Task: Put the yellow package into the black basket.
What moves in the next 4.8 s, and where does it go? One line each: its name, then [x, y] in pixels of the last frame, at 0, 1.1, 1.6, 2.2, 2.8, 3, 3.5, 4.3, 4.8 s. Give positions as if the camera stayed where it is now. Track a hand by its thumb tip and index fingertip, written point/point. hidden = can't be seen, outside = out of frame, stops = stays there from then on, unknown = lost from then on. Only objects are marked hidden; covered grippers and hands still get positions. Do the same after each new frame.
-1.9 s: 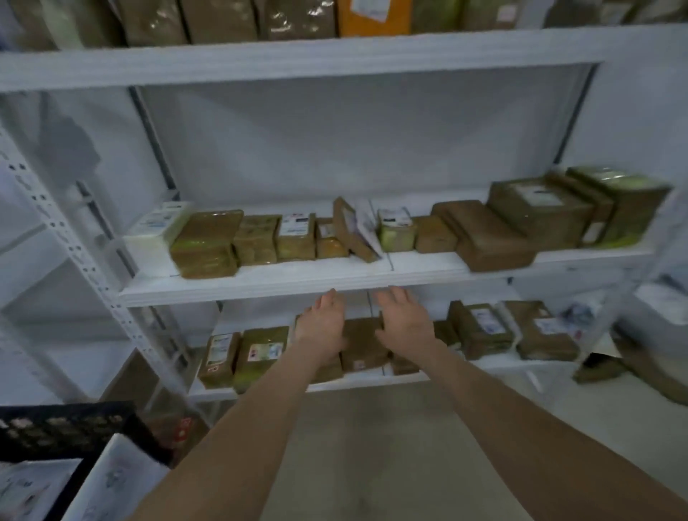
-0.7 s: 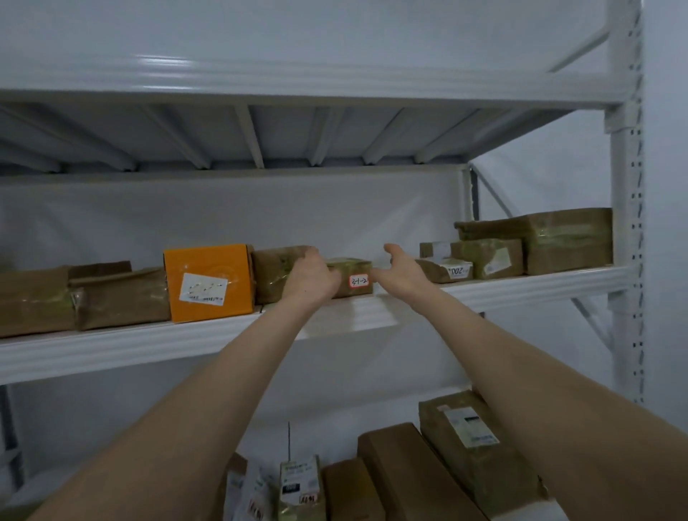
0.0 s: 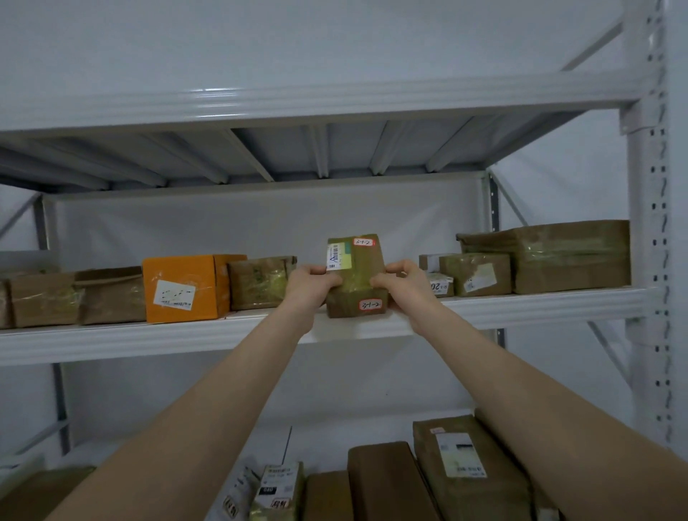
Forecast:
small brown box with red-bordered sticker: [356, 275] [375, 285] [381, 284] stops
yellow-labeled taped package: [261, 283] [261, 283] [261, 283] [282, 263] [306, 255] [294, 261] [306, 259] [288, 261] [279, 324]
left hand: [339, 282]/[333, 274] [336, 267]/[337, 248] [222, 245]/[232, 225] [262, 260]/[267, 261] [294, 273]/[252, 258] [283, 268]/[253, 265] [273, 266]/[270, 248] [248, 265]/[248, 257] [240, 360]/[233, 310]
right hand: [368, 281]/[382, 270] [377, 275]/[386, 261] [264, 274]/[261, 243] [300, 280]/[293, 266] [296, 271]/[334, 258] [297, 284]/[322, 259] [307, 274]/[337, 250] [299, 258]/[316, 255] [295, 357]/[305, 311]

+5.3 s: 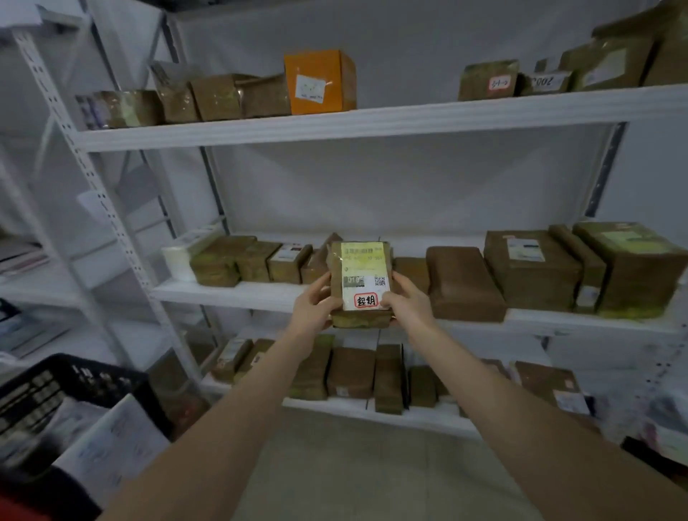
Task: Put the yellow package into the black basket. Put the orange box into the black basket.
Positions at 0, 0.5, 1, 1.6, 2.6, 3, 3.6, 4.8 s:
yellow-labeled taped package: [361, 284] [276, 361] [132, 377] [61, 379] [90, 418] [85, 407] [65, 389] hidden
left hand: [343, 300]/[331, 271] [259, 379]/[251, 351] [115, 400]/[111, 380] [55, 393]/[39, 394] [94, 431]/[93, 427] [87, 428]/[62, 425] [88, 400]/[82, 374] [276, 307]/[280, 256]
right hand: [382, 303]/[391, 273] [292, 376]/[303, 348] [151, 386]/[163, 361] [82, 374]/[80, 362] [105, 426]/[101, 415] [98, 419]/[97, 405] [100, 387]/[110, 365] [290, 295]/[309, 265]

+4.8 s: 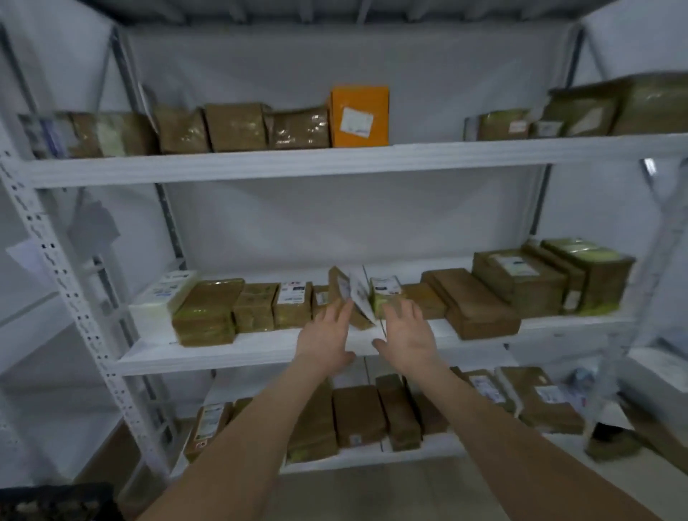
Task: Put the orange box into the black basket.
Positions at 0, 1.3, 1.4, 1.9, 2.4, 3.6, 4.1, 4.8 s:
orange box: [359, 116] [390, 103] [399, 102] [423, 90] [443, 87] [448, 96] [452, 103] [448, 105]
left hand: [355, 351]/[349, 294] [372, 48]/[351, 46] [378, 44]/[360, 51] [407, 82]/[392, 70] [427, 102]/[413, 81] [424, 61]/[418, 72] [427, 70]/[421, 86] [437, 94]/[411, 121]
right hand: [372, 336]/[383, 300] [420, 65]/[420, 84] [429, 69]/[426, 85] [432, 114]/[443, 104] [452, 120]/[454, 105] [477, 111]/[472, 90] [492, 68]/[465, 106] [461, 96]/[472, 107]

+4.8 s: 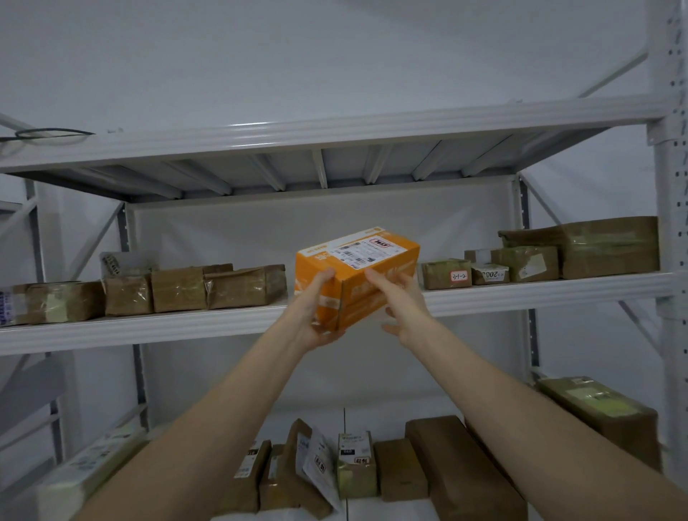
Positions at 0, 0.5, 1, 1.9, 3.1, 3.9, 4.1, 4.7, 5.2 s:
orange box: [356, 277] [345, 284] [352, 280] [335, 413] outside outside outside outside outside
left hand: [340, 270]/[328, 289] [297, 276]/[296, 280] [350, 298]/[331, 264] [306, 435]/[296, 372] outside outside outside outside outside
right hand: [366, 270]/[392, 271] [391, 252]/[400, 249] [374, 296]/[391, 280] [352, 413]/[365, 383] outside outside outside outside outside

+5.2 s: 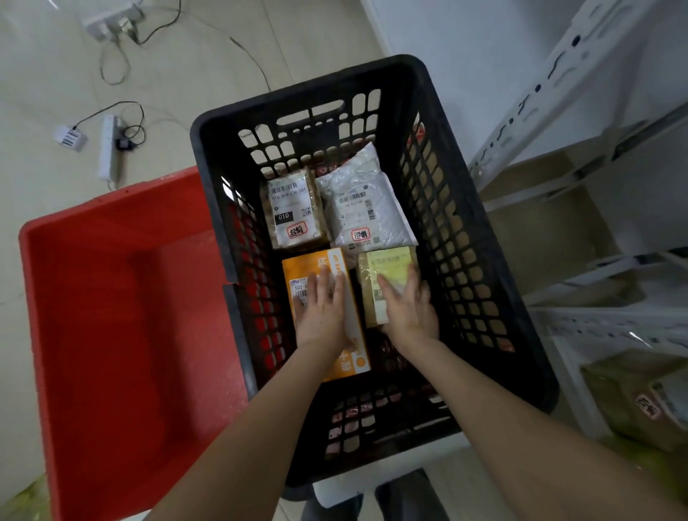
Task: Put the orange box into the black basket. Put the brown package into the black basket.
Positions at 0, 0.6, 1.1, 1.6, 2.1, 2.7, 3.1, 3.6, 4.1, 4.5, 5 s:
orange box: [325, 314] [315, 339] [315, 339] hidden hidden hidden hidden hidden hidden hidden hidden
left hand: [354, 342]/[335, 268] [362, 334]/[352, 251] [533, 494]/[646, 364] unknown
right hand: [389, 326]/[382, 271] [412, 318]/[418, 258] outside unknown

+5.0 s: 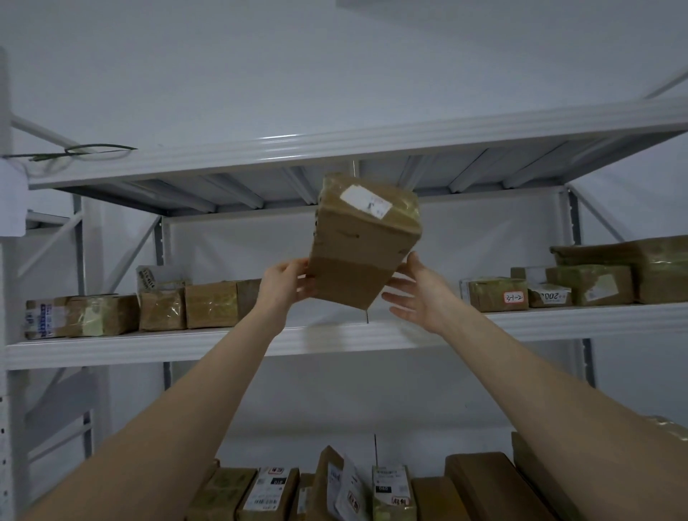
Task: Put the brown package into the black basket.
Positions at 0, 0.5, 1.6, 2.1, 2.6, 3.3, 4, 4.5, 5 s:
long brown package: [362, 241] [353, 297] [424, 296] [433, 293] stops
brown cardboard box with yellowish sticker: [219, 303] [219, 303] [219, 303] [219, 303] [231, 299] [304, 275] [306, 302] [294, 302] [304, 302]
left hand: [297, 266]/[312, 264] [314, 288]/[326, 278] [401, 302]/[403, 283] [269, 298]/[265, 271] [211, 275]/[208, 275] [286, 273]/[279, 263] [293, 286]/[294, 282] [266, 270]/[246, 281] [281, 263]/[269, 265]
right hand: [405, 253]/[387, 270] [376, 292]/[375, 306] [419, 303]/[419, 268] [288, 297]/[301, 267] [241, 302]/[245, 282] [302, 287]/[316, 267] [325, 275]/[321, 262] [299, 270]/[301, 282] [307, 260]/[325, 256]

